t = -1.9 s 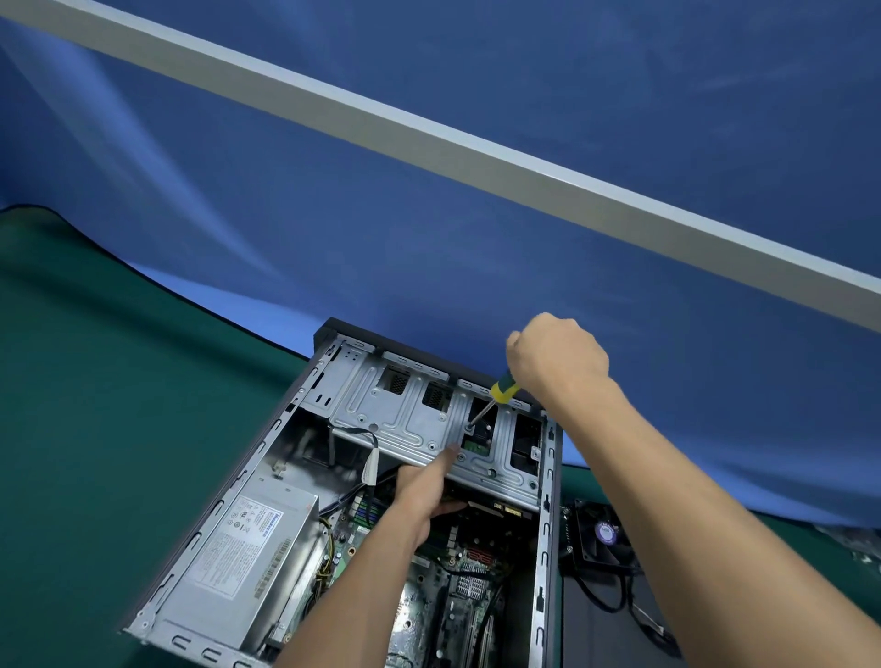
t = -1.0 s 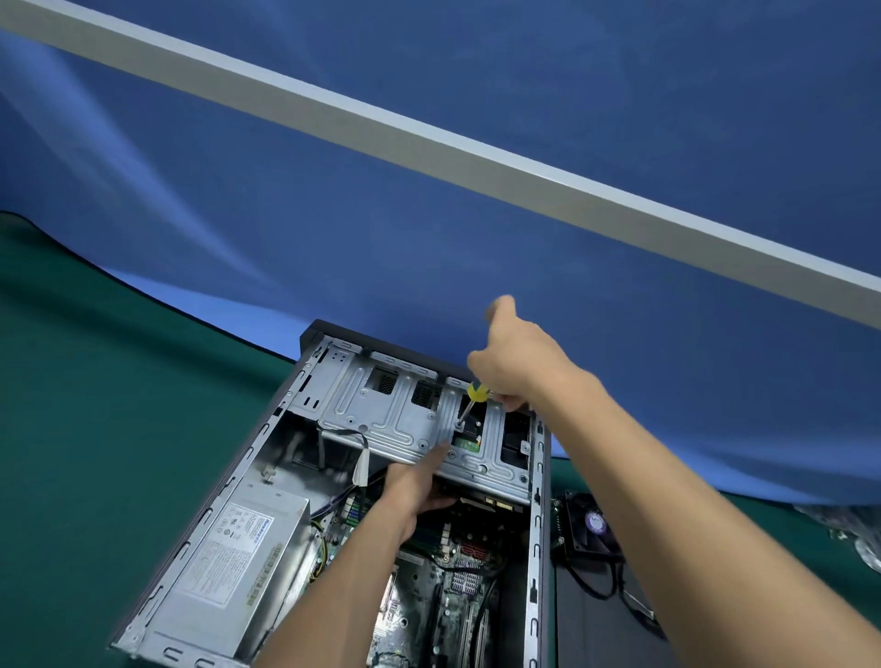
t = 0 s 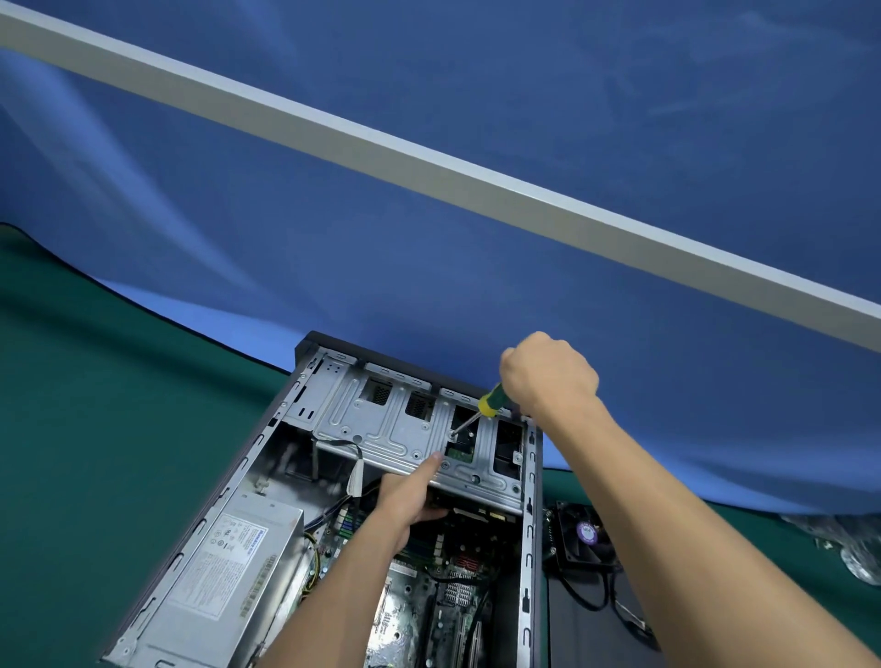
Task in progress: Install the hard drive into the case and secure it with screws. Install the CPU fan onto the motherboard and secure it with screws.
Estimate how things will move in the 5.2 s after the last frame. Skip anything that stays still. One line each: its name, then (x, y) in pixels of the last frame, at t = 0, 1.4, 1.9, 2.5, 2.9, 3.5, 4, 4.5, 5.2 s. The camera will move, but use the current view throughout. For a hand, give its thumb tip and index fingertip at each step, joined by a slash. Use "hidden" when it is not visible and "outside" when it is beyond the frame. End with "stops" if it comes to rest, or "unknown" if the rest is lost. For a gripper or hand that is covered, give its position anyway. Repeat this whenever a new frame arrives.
green and yellow screwdriver: (490, 404) (477, 400) (525, 478) (598, 579) (576, 636) outside stops
black SATA data cable with white tag: (589, 606) (589, 606) (589, 606) (589, 606) (589, 606) (583, 592) (599, 622) (714, 601) (591, 539)
left hand: (443, 451)/(428, 470) (443, 451)/(438, 473) (444, 450)/(422, 466) (445, 485)/(447, 508) (540, 552)/(536, 572) (533, 547)/(539, 584) (534, 540)/(537, 577) (595, 575)/(583, 540) (523, 530)/(512, 534)
right hand: (524, 369)/(527, 377) (495, 376)/(499, 383) (525, 483)/(549, 489) (570, 585)/(579, 591) (548, 638)/(569, 659) (579, 609)/(585, 587) (603, 624)/(601, 632) (663, 619)/(662, 618) (631, 514)/(666, 486)

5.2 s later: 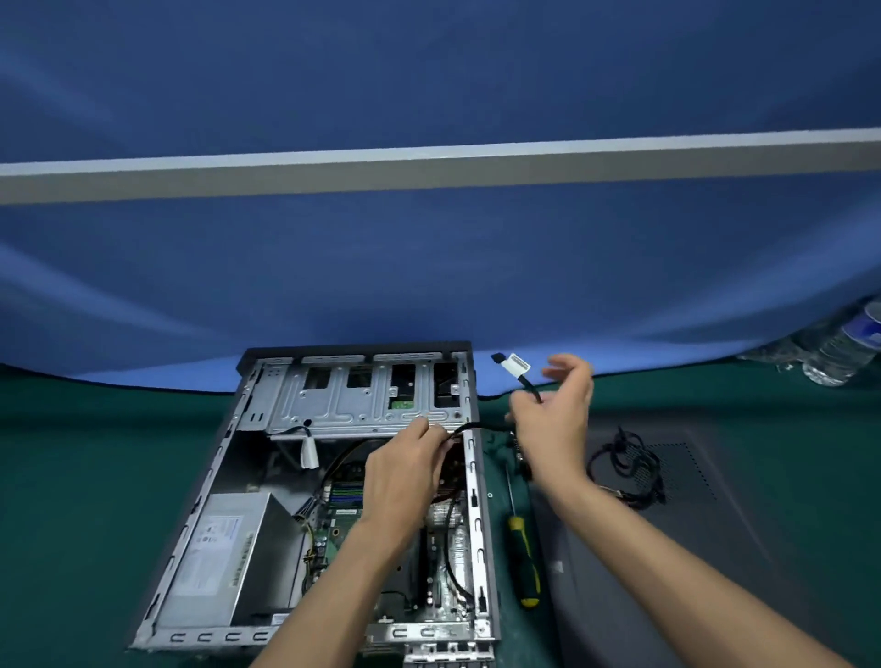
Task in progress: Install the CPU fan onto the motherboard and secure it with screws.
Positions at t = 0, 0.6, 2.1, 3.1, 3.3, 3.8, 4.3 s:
black SATA data cable with white tag: (498, 427) (453, 460) (413, 456) (432, 456) (428, 459) (408, 470) (397, 469)
left hand: (446, 441)/(437, 448) (398, 474)/(406, 476) (435, 473)/(423, 488) (441, 475)/(434, 488) stops
right hand: (524, 394)/(543, 360) (441, 398)/(448, 425) (471, 393)/(472, 410) (473, 393)/(473, 412) stops

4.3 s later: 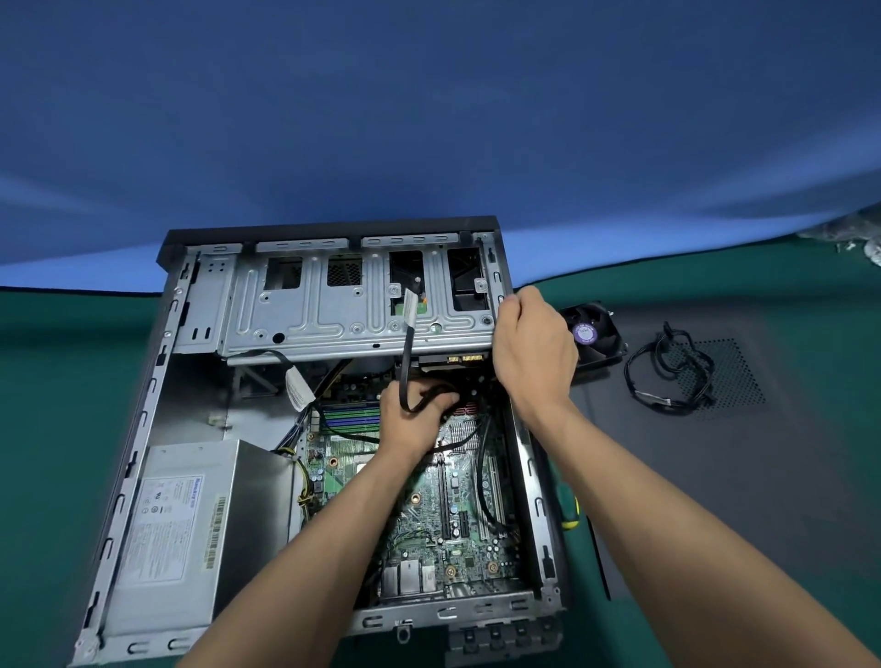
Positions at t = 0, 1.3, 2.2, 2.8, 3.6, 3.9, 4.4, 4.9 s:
black SATA data cable with white tag: (405, 388) (444, 371) (460, 363) (475, 359) (476, 366) (471, 378) (464, 436) (470, 443)
left hand: (455, 393)/(445, 402) (458, 395)/(453, 403) (461, 397)/(446, 410) (450, 396)/(443, 412) (430, 380)/(441, 397) (463, 335)/(471, 368) (461, 370)/(466, 382) (465, 372)/(465, 381)
right hand: (521, 294)/(514, 319) (521, 302)/(514, 323) (503, 277)/(500, 337) (468, 344)/(481, 358) (482, 372)/(494, 381) (471, 376)/(483, 388) (487, 347)/(481, 333) (496, 344)/(483, 337)

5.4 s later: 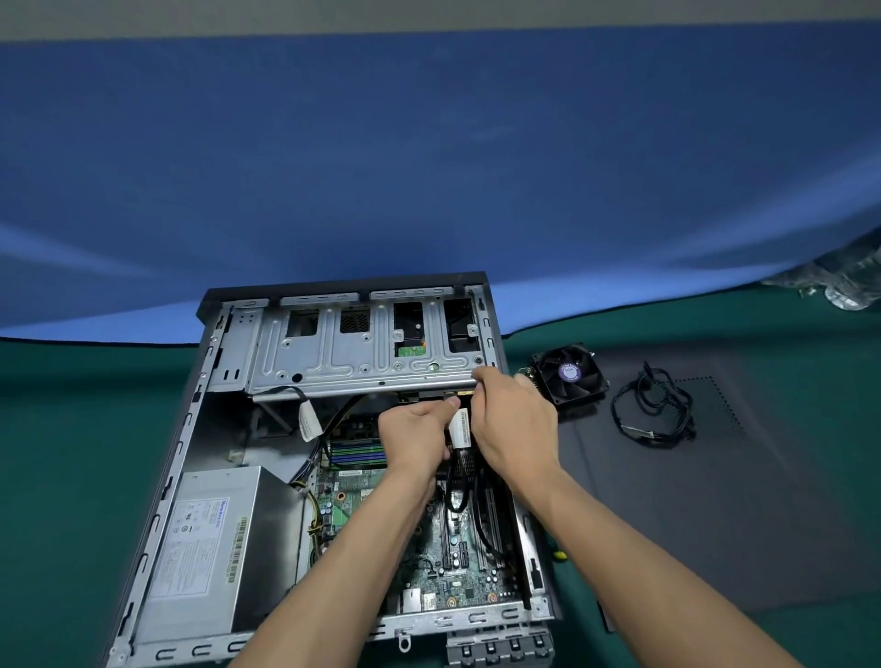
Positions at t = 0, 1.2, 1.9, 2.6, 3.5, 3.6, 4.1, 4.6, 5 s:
coiled black power cable: (654, 406) (662, 404) (668, 375) (525, 291) (377, 374) (370, 382) (380, 386) (396, 399) (422, 334)
left hand: (456, 400)/(456, 403) (568, 406)/(562, 422) (568, 399)/(560, 421) (524, 293)/(548, 307) (272, 371)/(291, 359) (259, 373)/(285, 373) (321, 359)/(335, 389) (341, 380)/(336, 388) (417, 348)/(398, 388)
right hand: (484, 380)/(474, 371) (645, 445)/(653, 424) (663, 398)/(661, 406) (617, 353)/(624, 340) (423, 369)/(408, 377) (410, 373)/(406, 384) (367, 391)/(353, 418) (390, 406)/(384, 441) (437, 308)/(416, 365)

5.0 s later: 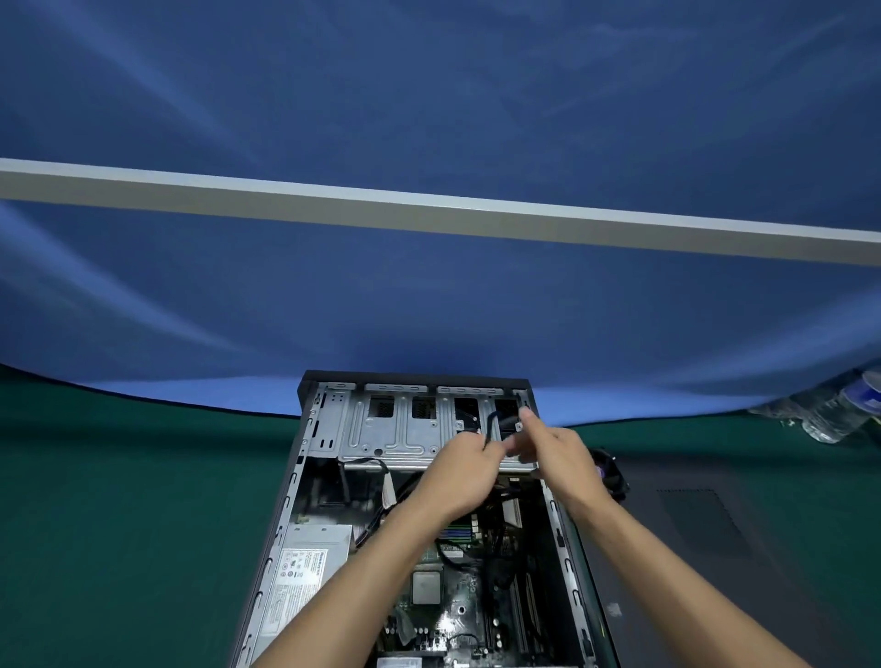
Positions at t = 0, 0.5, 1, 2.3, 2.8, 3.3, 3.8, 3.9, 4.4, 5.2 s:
coiled black power cable: (496, 426) (506, 480) (484, 551) (468, 544) (463, 546) (464, 544) (468, 544) (469, 541) (475, 544) (441, 532)
left hand: (501, 436)/(490, 465) (502, 476)/(492, 477) (462, 454)/(438, 472) (452, 439)/(451, 479) (452, 443)/(443, 471) (450, 443)/(441, 471) (450, 442)/(443, 472) (450, 442)/(442, 472) (441, 461)/(435, 500) (443, 526)/(435, 523)
right hand: (517, 408)/(498, 449) (542, 438)/(531, 448) (545, 462)/(545, 483) (520, 485)/(505, 511) (522, 483)/(514, 503) (523, 483)/(506, 502) (516, 497)/(504, 495) (517, 488)/(514, 479) (519, 481)/(512, 496) (453, 516)/(447, 520)

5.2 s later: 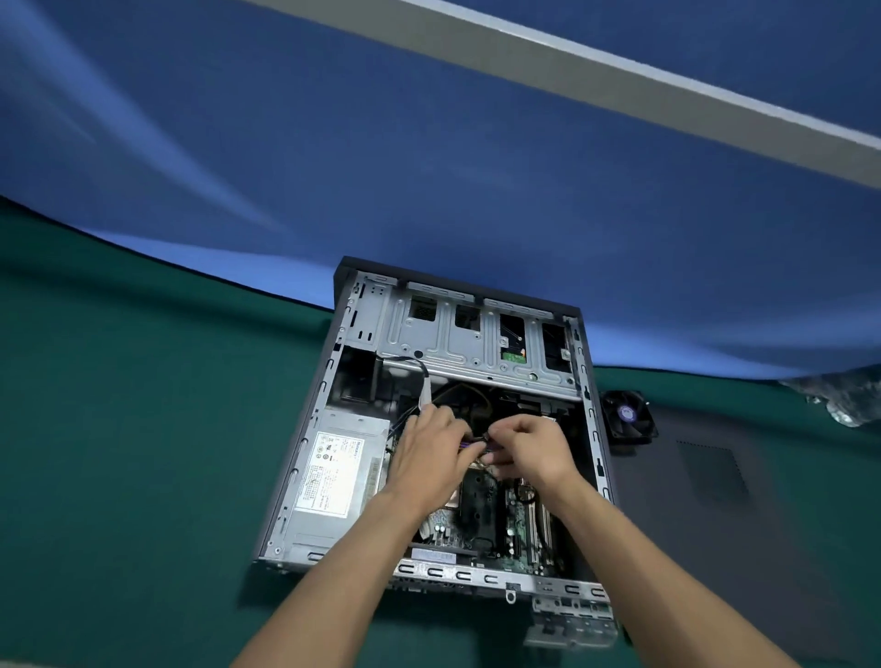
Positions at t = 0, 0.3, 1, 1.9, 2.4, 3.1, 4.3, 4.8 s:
coiled black power cable: (478, 443) (473, 447) (477, 429) (490, 454) (483, 441) (482, 454) (503, 448) (507, 422)
left hand: (480, 438)/(469, 434) (463, 432)/(464, 432) (474, 423)/(479, 422) (472, 416)/(476, 427) (450, 405)/(448, 417) (448, 410)/(440, 406) (506, 420)/(535, 426) (521, 417)/(540, 403)
right hand: (492, 430)/(487, 433) (491, 421)/(487, 420) (492, 408)/(479, 416) (567, 386)/(574, 383) (563, 380)/(574, 378) (558, 380)/(574, 376) (562, 380)/(577, 376) (568, 381)/(577, 378)

